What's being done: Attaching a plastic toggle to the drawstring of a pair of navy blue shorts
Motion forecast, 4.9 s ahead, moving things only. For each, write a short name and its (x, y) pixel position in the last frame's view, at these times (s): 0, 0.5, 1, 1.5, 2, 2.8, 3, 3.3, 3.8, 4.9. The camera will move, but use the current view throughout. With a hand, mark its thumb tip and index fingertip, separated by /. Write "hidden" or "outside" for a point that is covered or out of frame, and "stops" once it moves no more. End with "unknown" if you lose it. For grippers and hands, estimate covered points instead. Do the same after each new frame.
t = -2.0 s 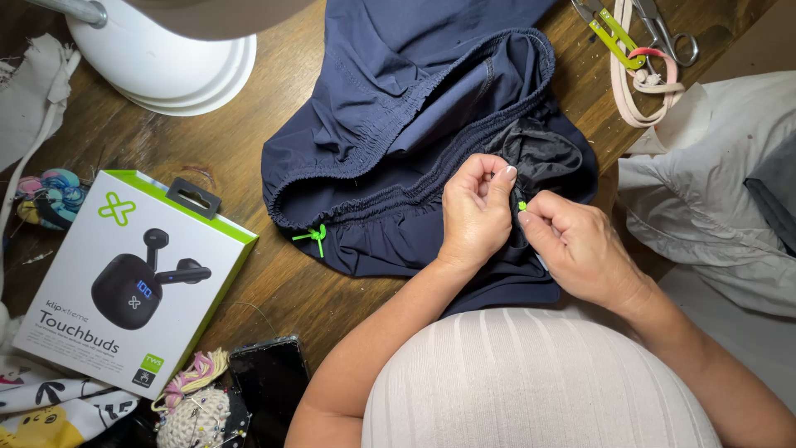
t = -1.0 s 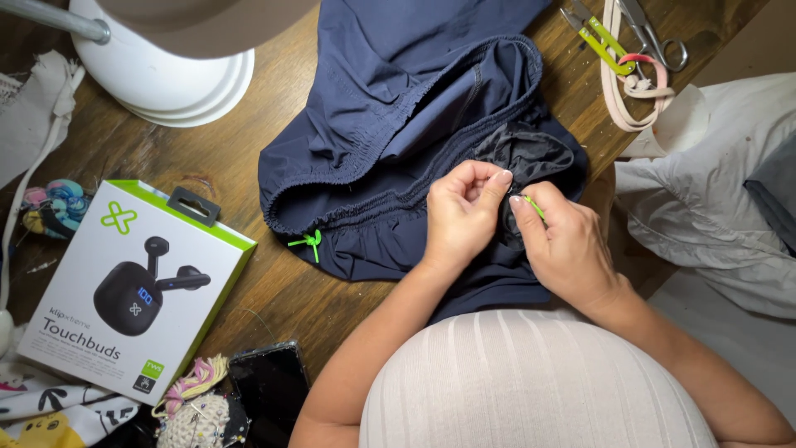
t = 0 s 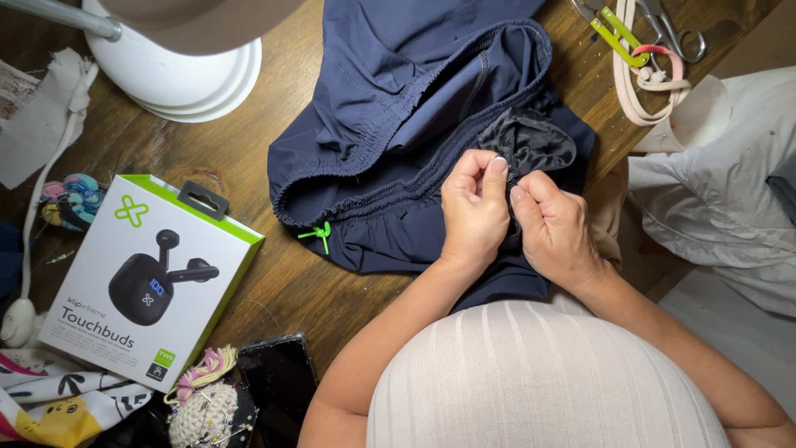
navy blue shorts: (425, 137) (427, 137) (431, 138) (428, 136) (439, 100) (441, 102) (441, 104) (441, 101) stops
neon green pull toggle: hidden hidden hidden (549, 168) (518, 149) (532, 153) (533, 164) (536, 180) hidden hidden
left hand: (495, 158)/(506, 165) (567, 135)/(519, 176) (526, 126)/(511, 179) (502, 104)/(511, 159) (488, 88)/(497, 140) (503, 85)/(501, 146) (508, 91)/(495, 149) (510, 92)/(492, 150) (485, 85)/(502, 120) (489, 107)/(490, 112)
right hand: (521, 186)/(519, 208) (530, 181)/(535, 207) (519, 200)/(545, 219) (537, 169)/(533, 169) (517, 153)/(525, 158) (528, 160)/(538, 152) (520, 151)/(533, 172) (515, 167)/(530, 184) (530, 147)/(521, 168) (523, 146)/(534, 152)

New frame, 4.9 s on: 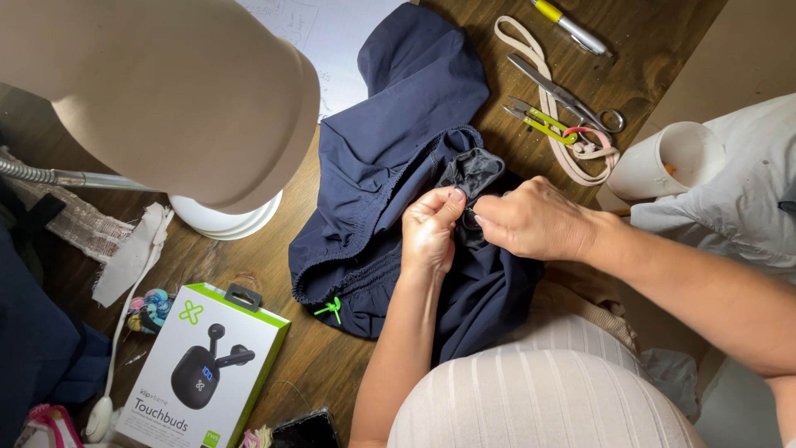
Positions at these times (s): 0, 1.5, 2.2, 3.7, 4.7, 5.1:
navy blue shorts: (410, 189) (437, 193) (451, 172) (439, 168) (435, 171) (430, 172)
neon green pull toggle: hidden (451, 212) (440, 216) (434, 230) (442, 207) (450, 212)
left hand: (457, 189)/(459, 192) (401, 191)/(400, 184) (391, 219)/(401, 220) (368, 239)/(384, 250) (393, 230)/(404, 237) (412, 234)/(421, 241)
right hand: (479, 216)/(490, 219) (512, 264)/(512, 260) (463, 218)/(459, 207) (438, 273)/(448, 249) (456, 205)/(462, 179) (463, 196)/(458, 192)

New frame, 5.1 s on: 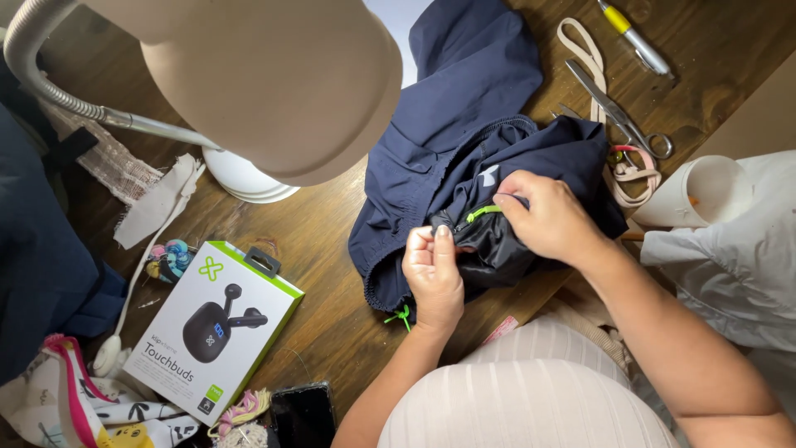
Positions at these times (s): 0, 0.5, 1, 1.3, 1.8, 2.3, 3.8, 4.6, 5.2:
navy blue shorts: (470, 168) (461, 162) (459, 165) (451, 163) (459, 168) (467, 167) (466, 168) (460, 168) (460, 171)
neon green pull toggle: (483, 212) (524, 243) (528, 273) (512, 281) (473, 212) (456, 211) hidden (464, 219) (454, 216)
left hand: (442, 228)/(449, 236) (473, 247)/(477, 252) (481, 257)/(478, 267) (453, 266)/(447, 276) (435, 217)/(441, 226) (423, 217)/(431, 224) (404, 216)/(429, 228) (428, 232)/(426, 229) (431, 232)/(426, 223)
right hand: (499, 198)/(494, 193) (510, 214)/(460, 235) (550, 261)/(545, 263) (522, 252)/(540, 239) (497, 202)/(486, 197) (455, 217)/(452, 210) (444, 207)/(436, 214) (445, 218)/(446, 228) (438, 221)/(431, 224)

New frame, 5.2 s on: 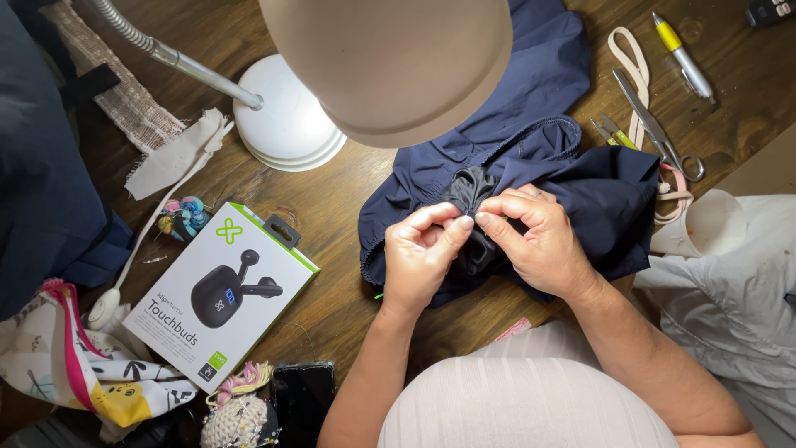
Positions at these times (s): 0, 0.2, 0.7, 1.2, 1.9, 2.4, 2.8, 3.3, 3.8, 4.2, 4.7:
navy blue shorts: (507, 165) (507, 167) (499, 162) (500, 165) (484, 167) (476, 165) (471, 167) (466, 167) (464, 175) (489, 162) (510, 156)
neon green pull toggle: (495, 210) (492, 208) (483, 204) (470, 210) (451, 218) (448, 217) (464, 226) (481, 235) (489, 257) (519, 249) (532, 257)
left hand: (466, 224)/(461, 214) (454, 214)/(451, 212) (443, 209)/(445, 215) (423, 204)/(431, 207) (434, 206)/(442, 207) (439, 206)/(447, 204) (451, 222)/(448, 216) (443, 201)/(447, 196) (466, 208)/(473, 205) (508, 203)/(514, 211) (521, 205)/(522, 218)
right hand: (480, 213)/(471, 215) (470, 212)/(466, 216) (478, 199)/(468, 184) (473, 207)/(465, 214) (463, 204)/(452, 204) (457, 208)/(449, 197) (452, 213)/(449, 211) (451, 216)/(448, 200) (474, 212)/(474, 192) (514, 211)/(519, 198) (524, 224)/(522, 202)

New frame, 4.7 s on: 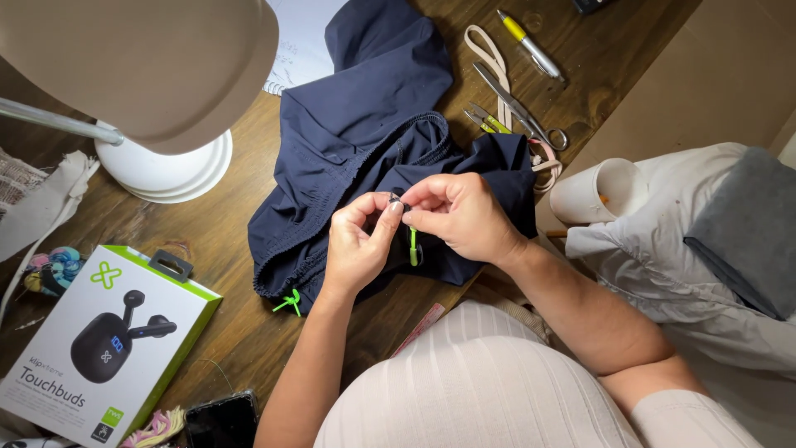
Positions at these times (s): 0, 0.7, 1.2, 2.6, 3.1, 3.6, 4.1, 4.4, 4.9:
navy blue shorts: (379, 156) (373, 175) (371, 171) (367, 173) (366, 169) (367, 169) stops
neon green pull toggle: (413, 245) (392, 250) (388, 239) (418, 231) (424, 219) stops
yellow-green thread snips with pink cord: (493, 124) (493, 124) (493, 124) (493, 124) (493, 124) (491, 121) (446, 186) (444, 193) (434, 196)
left hand: (399, 199)/(403, 211) (400, 211)/(402, 208) (398, 205)/(399, 206) (420, 214)/(415, 204) (413, 211)/(405, 202) (406, 209)/(406, 205) stops
right hand: (406, 217)/(401, 197) (407, 212)/(411, 195) (420, 198)/(424, 177) (426, 200)/(422, 182) (450, 174)/(445, 163) (492, 138)/(500, 129) (450, 189)/(438, 180) (440, 201)/(452, 197) (426, 204)/(450, 206)

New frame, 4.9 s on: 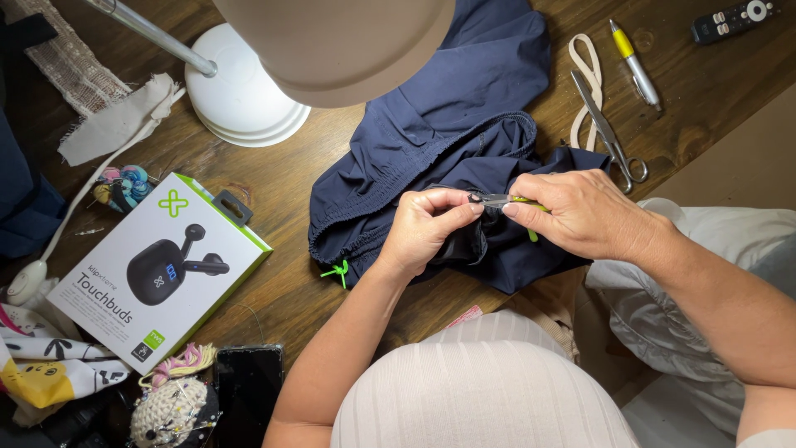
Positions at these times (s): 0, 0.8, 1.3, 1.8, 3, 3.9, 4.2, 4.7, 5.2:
navy blue shorts: (454, 159) (453, 160) (455, 160) (454, 160) (453, 157) (452, 152) (468, 159) (480, 150) (479, 143)
neon green pull toggle: (531, 233) (531, 233) (531, 233) (531, 233) hidden hidden hidden hidden (504, 193)
yellow-green thread snips with pink cord: (516, 200) (515, 204) (514, 202) (513, 194) (611, 104) stops
left hand: (479, 209)/(478, 199) (481, 211)/(482, 200) (483, 210)/(484, 200) (483, 210)/(484, 199) (455, 269)/(461, 261) (477, 245)/(472, 240) (470, 241)/(475, 228) (420, 220)/(442, 219) (420, 237)/(433, 224)
right hand: (508, 208)/(528, 214) (508, 203)/(526, 219) (509, 204)/(524, 220) (513, 188)/(525, 211) (514, 211)/(513, 207) (441, 199)/(433, 188) (467, 165)/(455, 156) (445, 216)/(433, 202) (463, 235)/(442, 225)

